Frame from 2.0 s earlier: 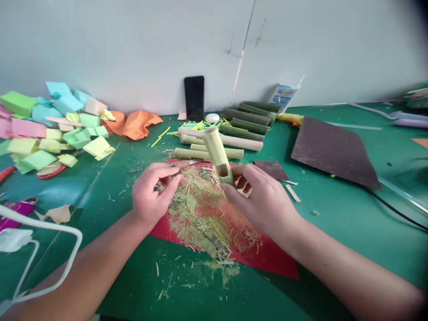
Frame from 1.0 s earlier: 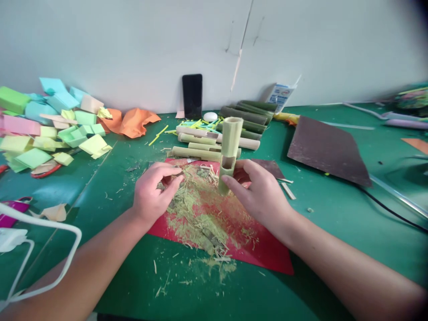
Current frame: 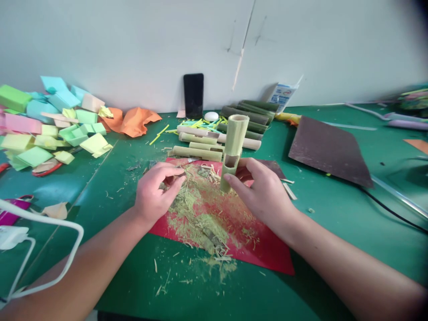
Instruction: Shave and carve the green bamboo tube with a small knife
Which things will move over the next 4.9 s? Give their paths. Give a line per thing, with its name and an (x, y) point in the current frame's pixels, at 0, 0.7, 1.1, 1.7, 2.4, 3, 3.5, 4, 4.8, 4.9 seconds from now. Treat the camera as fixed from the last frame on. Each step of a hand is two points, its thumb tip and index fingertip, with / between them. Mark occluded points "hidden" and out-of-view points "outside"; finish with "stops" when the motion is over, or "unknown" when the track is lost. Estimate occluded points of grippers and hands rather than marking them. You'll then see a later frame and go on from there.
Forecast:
pale green notched bamboo tube: (233, 153) (233, 154) (231, 155) (208, 191) (206, 192) (204, 194) (203, 193) (211, 191) (222, 192) (221, 194)
small dark sandpaper scrap: (169, 181) (168, 181) (168, 180) (169, 179) (175, 180) (173, 180) (164, 172) (162, 172) (171, 181) (171, 182)
left hand: (182, 179)/(184, 173) (182, 179)/(184, 172) (182, 178)/(184, 172) (184, 177)/(185, 173) (191, 182)/(190, 186) (185, 176)/(184, 180) (177, 170)/(178, 169) (176, 171)/(177, 171) (184, 182)/(185, 180) (185, 183)/(186, 181)
right hand: (228, 175)/(230, 171) (230, 173)/(231, 170) (230, 177)/(234, 172) (219, 205)/(222, 200) (214, 207)/(220, 204) (213, 209)/(219, 203) (212, 206)/(220, 204) (230, 199)/(230, 195) (232, 189)/(222, 188) (231, 190)/(221, 189)

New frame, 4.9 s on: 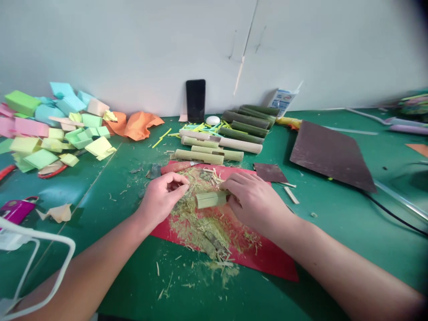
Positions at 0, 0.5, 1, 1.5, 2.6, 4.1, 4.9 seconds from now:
pale green notched bamboo tube: (223, 197) (221, 210) (223, 202) (220, 205) (221, 203) stops
small dark sandpaper scrap: (174, 185) (178, 190) (178, 192) (180, 194) (192, 204) stops
left hand: (188, 186)/(188, 184) (192, 192)/(193, 189) (192, 192)/(193, 189) (193, 195)/(195, 193) (199, 208)/(202, 204) (203, 205)/(206, 200) (199, 210)/(201, 203)
right hand: (233, 193)/(223, 193) (232, 207)/(215, 196) (234, 200)/(218, 195) (218, 212)/(209, 201) (216, 209)/(215, 206) stops

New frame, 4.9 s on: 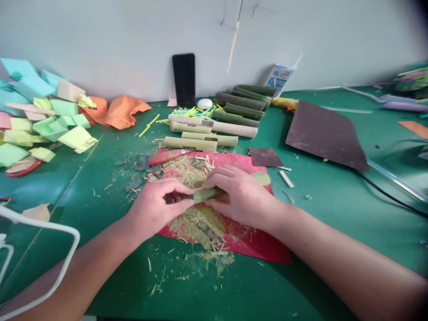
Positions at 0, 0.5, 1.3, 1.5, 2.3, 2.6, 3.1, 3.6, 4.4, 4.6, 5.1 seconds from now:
small dark sandpaper scrap: (185, 196) (179, 197) (181, 196) (185, 184) (186, 197) (185, 197) (179, 198) (182, 198) hidden hidden hidden
left hand: (191, 201)/(193, 193) (193, 195)/(190, 200) (189, 197)/(193, 194) (187, 190)/(189, 177) (191, 199)/(194, 194) (188, 200)/(191, 196) (191, 197)/(190, 201) (191, 197)/(189, 204) (192, 199)/(189, 208) (192, 199)/(191, 208) (191, 201)/(187, 211)

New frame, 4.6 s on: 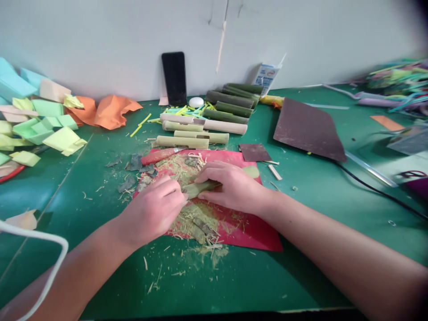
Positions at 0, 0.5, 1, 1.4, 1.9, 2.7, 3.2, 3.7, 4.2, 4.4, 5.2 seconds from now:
small dark sandpaper scrap: hidden hidden (176, 182) (176, 184) (178, 190) (178, 195) (182, 197) (178, 194) (176, 198) (180, 198) (182, 192)
left hand: (188, 195)/(186, 203) (186, 196)/(183, 206) (182, 182)/(186, 177) (179, 186)/(186, 183) (185, 193)/(187, 192) (186, 197)/(189, 195) (187, 203)/(188, 194) (182, 196)/(188, 194) (186, 196)/(192, 195) (187, 196)/(192, 197) (189, 196)/(189, 200)

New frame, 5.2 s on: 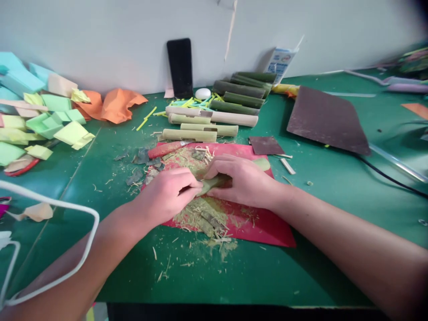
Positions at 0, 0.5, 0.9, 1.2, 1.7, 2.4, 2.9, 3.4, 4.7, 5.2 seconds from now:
small dark sandpaper scrap: (187, 188) (179, 193) (189, 188) (187, 186) (176, 194) (178, 193) (179, 193) (186, 183) (188, 182) (182, 184)
left hand: (194, 192)/(194, 196) (193, 190)/(194, 195) (194, 190)/(195, 196) (194, 191)/(194, 196) (191, 191)/(193, 195) (191, 193)/(195, 198) (189, 189)/(196, 187) (189, 184)/(194, 178) (197, 182)/(192, 188) (193, 184)/(189, 189)
right hand: (210, 192)/(209, 184) (210, 192)/(210, 184) (210, 193)/(210, 184) (210, 193)/(211, 185) (210, 193)/(210, 185) (210, 188)/(205, 181) (217, 185)/(206, 174) (216, 185)/(209, 176) (211, 188)/(206, 178) (210, 189)/(206, 179)

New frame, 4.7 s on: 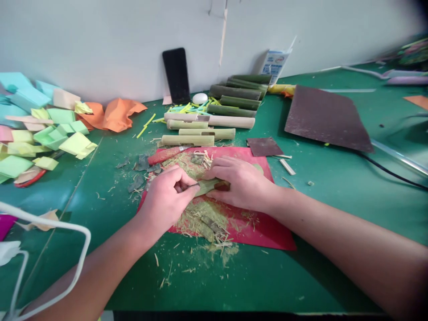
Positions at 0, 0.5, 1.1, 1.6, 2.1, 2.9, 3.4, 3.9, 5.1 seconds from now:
pale green notched bamboo tube: (216, 183) (215, 184) (209, 185) (222, 181) (209, 189) (202, 181) stops
small dark sandpaper scrap: (187, 186) (182, 189) (182, 178) (176, 177) (171, 169) (177, 171) (173, 171) stops
left hand: (196, 186)/(192, 192) (192, 188)/(189, 194) (192, 176)/(190, 177) (185, 177)/(184, 177) (179, 169)/(179, 164) (185, 172)/(189, 164) (186, 170)/(191, 167) (185, 168)/(191, 168) (181, 167)/(187, 165)
right hand: (211, 192)/(206, 182) (210, 193)/(205, 183) (206, 196)/(200, 179) (251, 183)/(240, 170) (227, 202)/(228, 201) (210, 194)/(219, 192) (212, 195)/(219, 196) (212, 195)/(217, 197) (213, 194)/(218, 194)

